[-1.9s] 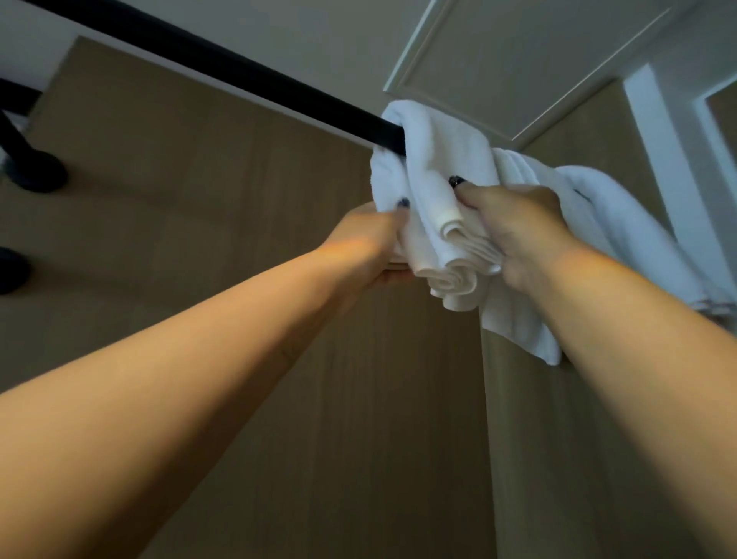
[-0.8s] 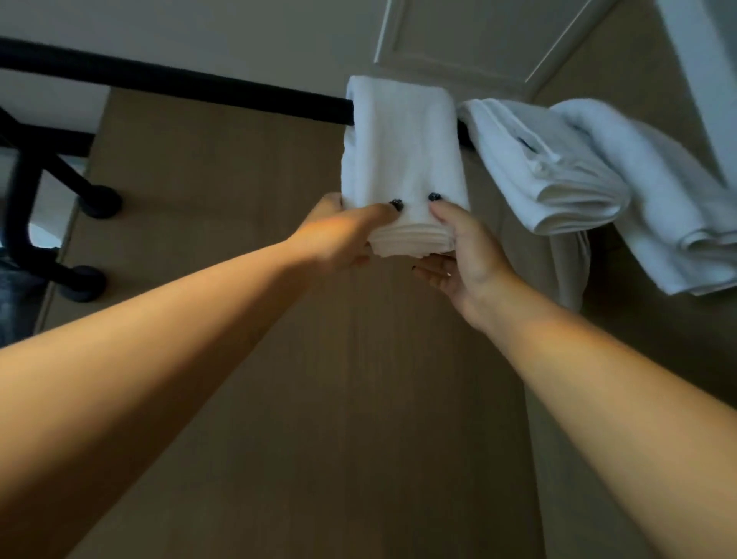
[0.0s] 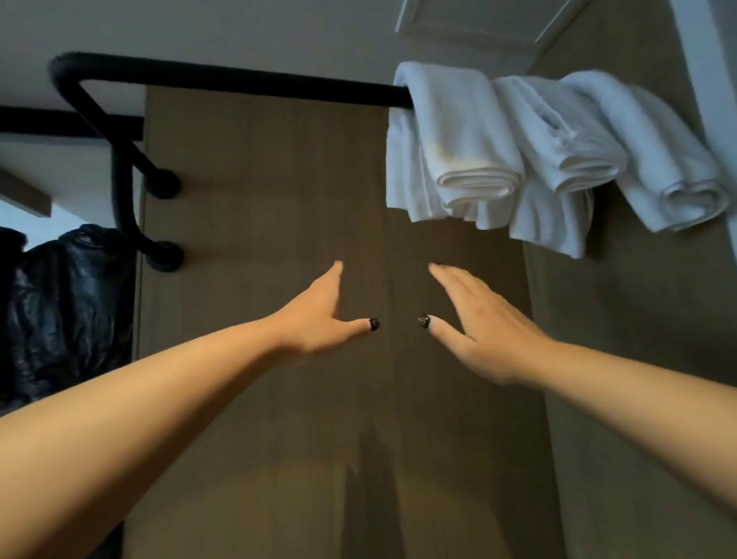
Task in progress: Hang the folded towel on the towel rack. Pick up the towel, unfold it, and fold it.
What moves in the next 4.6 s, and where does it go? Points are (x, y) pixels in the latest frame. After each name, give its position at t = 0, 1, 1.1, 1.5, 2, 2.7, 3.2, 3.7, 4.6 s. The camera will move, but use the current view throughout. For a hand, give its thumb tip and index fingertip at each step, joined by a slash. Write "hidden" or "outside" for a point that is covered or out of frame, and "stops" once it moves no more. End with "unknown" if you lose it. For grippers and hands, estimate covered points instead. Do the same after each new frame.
left hand: (374, 318)/(335, 258) outside outside outside outside outside outside outside outside
right hand: (425, 314)/(430, 261) outside outside outside outside outside outside outside outside

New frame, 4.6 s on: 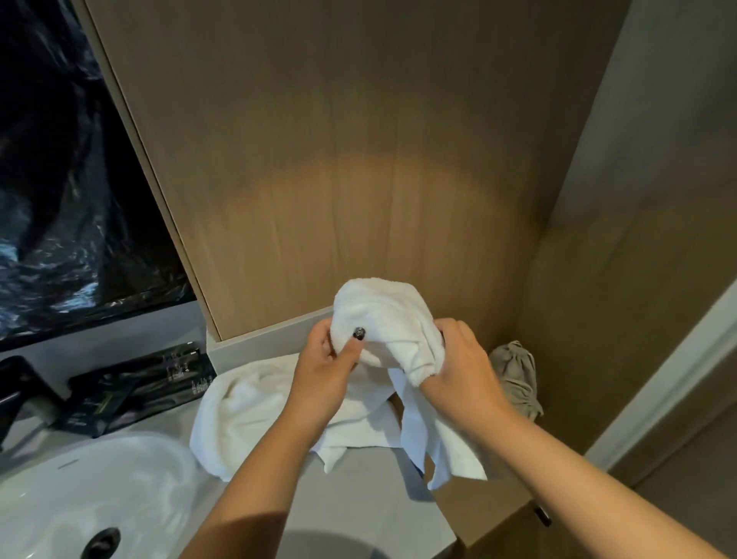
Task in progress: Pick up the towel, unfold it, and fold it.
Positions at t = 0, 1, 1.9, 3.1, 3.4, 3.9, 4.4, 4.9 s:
white towel: (403, 352) (453, 462) outside outside outside outside outside outside
left hand: (364, 331)/(357, 321) (473, 404)/(458, 430) outside outside outside outside outside outside
right hand: (417, 366)/(423, 334) (508, 459)/(497, 430) outside outside outside outside outside outside

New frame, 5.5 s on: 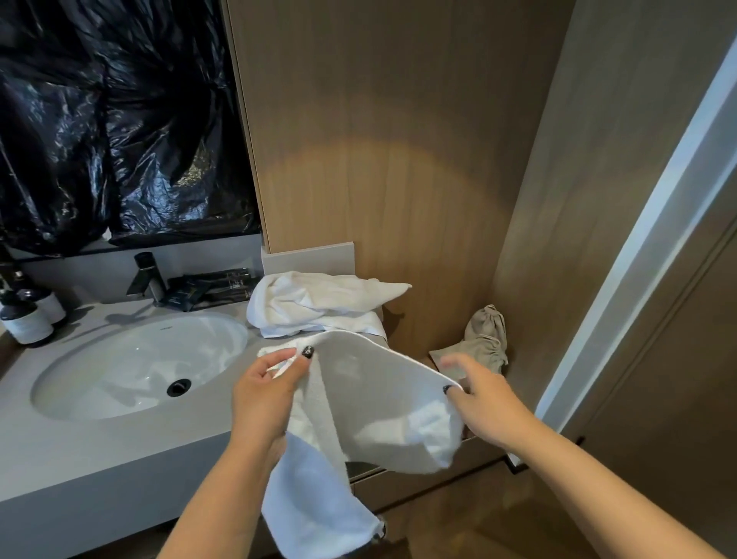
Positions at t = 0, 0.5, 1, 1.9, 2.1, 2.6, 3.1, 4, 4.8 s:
white towel: (351, 426) (391, 471) (346, 442) (363, 466) (359, 462) (344, 437) (320, 393) (395, 411) (258, 395)
left hand: (308, 357)/(301, 352) (346, 386)/(345, 378) (336, 392)/(342, 371) (347, 382)/(361, 366) (358, 388)/(366, 368) (324, 312)/(341, 290) (258, 263)/(274, 235) (279, 340)/(280, 331) (169, 334)/(176, 336)
right hand: (449, 385)/(432, 372) (391, 423)/(392, 409) (392, 378)/(392, 386) (368, 378)/(374, 373) (373, 379)/(384, 378) (351, 399)/(349, 392) (397, 430)/(415, 424) (520, 337)/(521, 340) (375, 316)/(376, 322)

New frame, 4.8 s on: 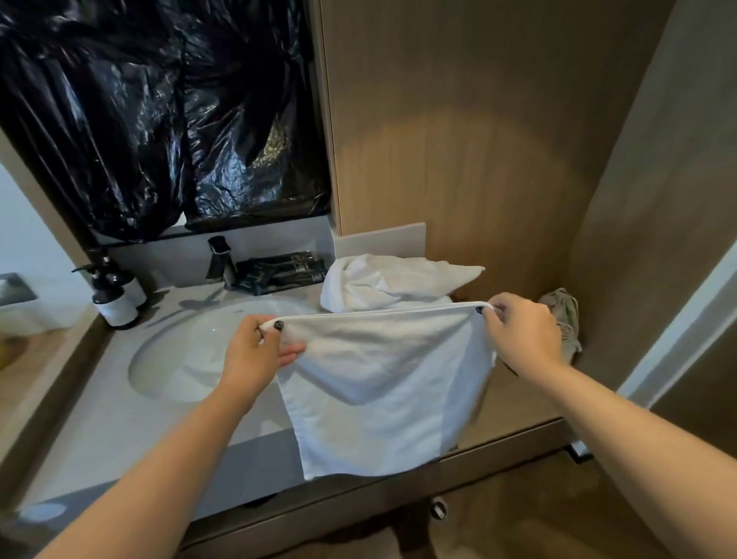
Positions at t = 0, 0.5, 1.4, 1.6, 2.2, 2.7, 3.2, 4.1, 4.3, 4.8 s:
white towel: (380, 390) (387, 354) (387, 352) (383, 349) (378, 365) (386, 370) (386, 365) (383, 371) (381, 371) (375, 385)
left hand: (272, 322)/(279, 323) (299, 315)/(301, 313) (352, 356)/(346, 337) (322, 378)/(319, 355) (290, 455)/(300, 440) (334, 431)/(330, 420) (353, 428)/(352, 432) (319, 444)/(331, 442) (321, 438)/(335, 435) (317, 459)/(326, 453)
right hand: (488, 304)/(487, 310) (446, 292)/(439, 287) (416, 338)/(416, 313) (404, 346)/(401, 319) (364, 459)/(356, 443) (356, 467)/(359, 438) (400, 381)/(395, 389) (390, 380)/(382, 381) (363, 407)/(354, 400) (364, 466)/(339, 459)

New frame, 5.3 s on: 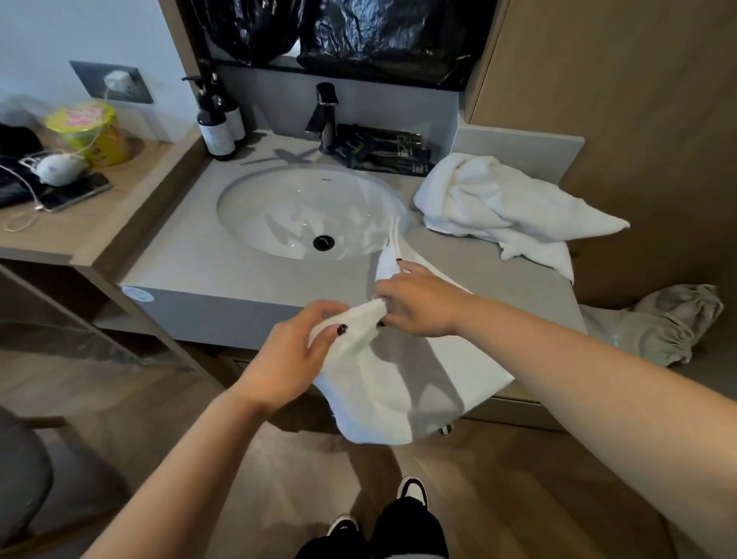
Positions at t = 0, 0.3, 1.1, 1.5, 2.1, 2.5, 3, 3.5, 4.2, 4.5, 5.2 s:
white towel: (409, 363) (394, 341) (471, 332) (491, 331) (478, 259) (484, 216) (464, 238) (458, 251) (447, 272) stops
left hand: (339, 325)/(349, 307) (327, 266)/(335, 262) (404, 183)/(414, 179) (391, 213)/(384, 213) (395, 145)/(397, 152) (402, 119)/(399, 127) (366, 209)/(363, 209) (358, 242)/(348, 254) (349, 269)/(338, 279) (348, 271)/(330, 259) (417, 277)/(409, 237)
right hand: (379, 316)/(384, 308) (441, 284)/(454, 267) (640, 334)/(645, 320) (688, 297)/(687, 297) (610, 175)/(609, 184) (598, 161)/(593, 160) (535, 293)/(550, 290) (542, 316)/(546, 331) (540, 338)/(546, 346) (544, 330)/(552, 326) (441, 270)/(456, 244)

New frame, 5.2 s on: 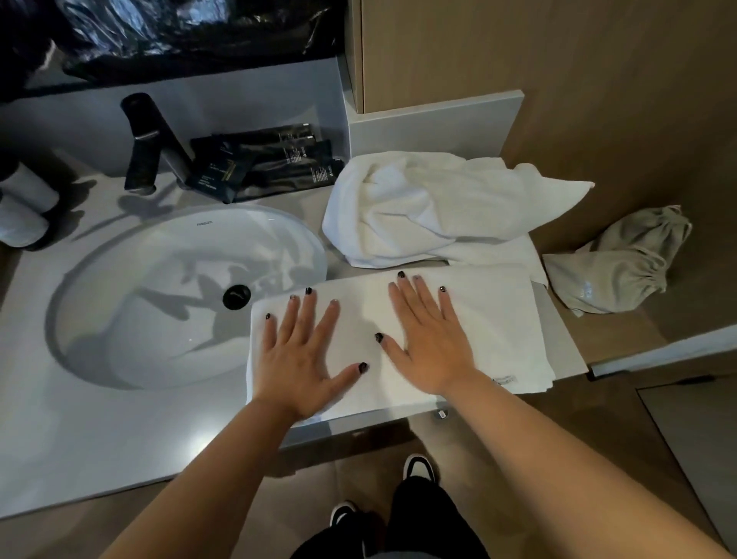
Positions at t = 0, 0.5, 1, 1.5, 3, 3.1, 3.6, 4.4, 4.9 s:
white towel: (394, 343) (391, 341) (396, 350) (392, 358) (390, 352) (395, 352) (408, 352) (409, 356) (433, 383)
left hand: (358, 359)/(332, 299) (335, 332)/(305, 285) (389, 403)/(374, 333) (345, 438)/(343, 373) (291, 335)/(284, 302) (363, 347)/(364, 310) (389, 359)/(374, 315) (484, 348)/(455, 309) (522, 365)/(478, 343)
right hand: (386, 332)/(396, 283) (453, 314)/(479, 269) (447, 409)/(442, 335) (504, 400)/(457, 358) (524, 314)/(542, 311) (524, 314)/(541, 303) (453, 347)/(458, 305) (529, 322)/(547, 294) (563, 341)/(584, 328)

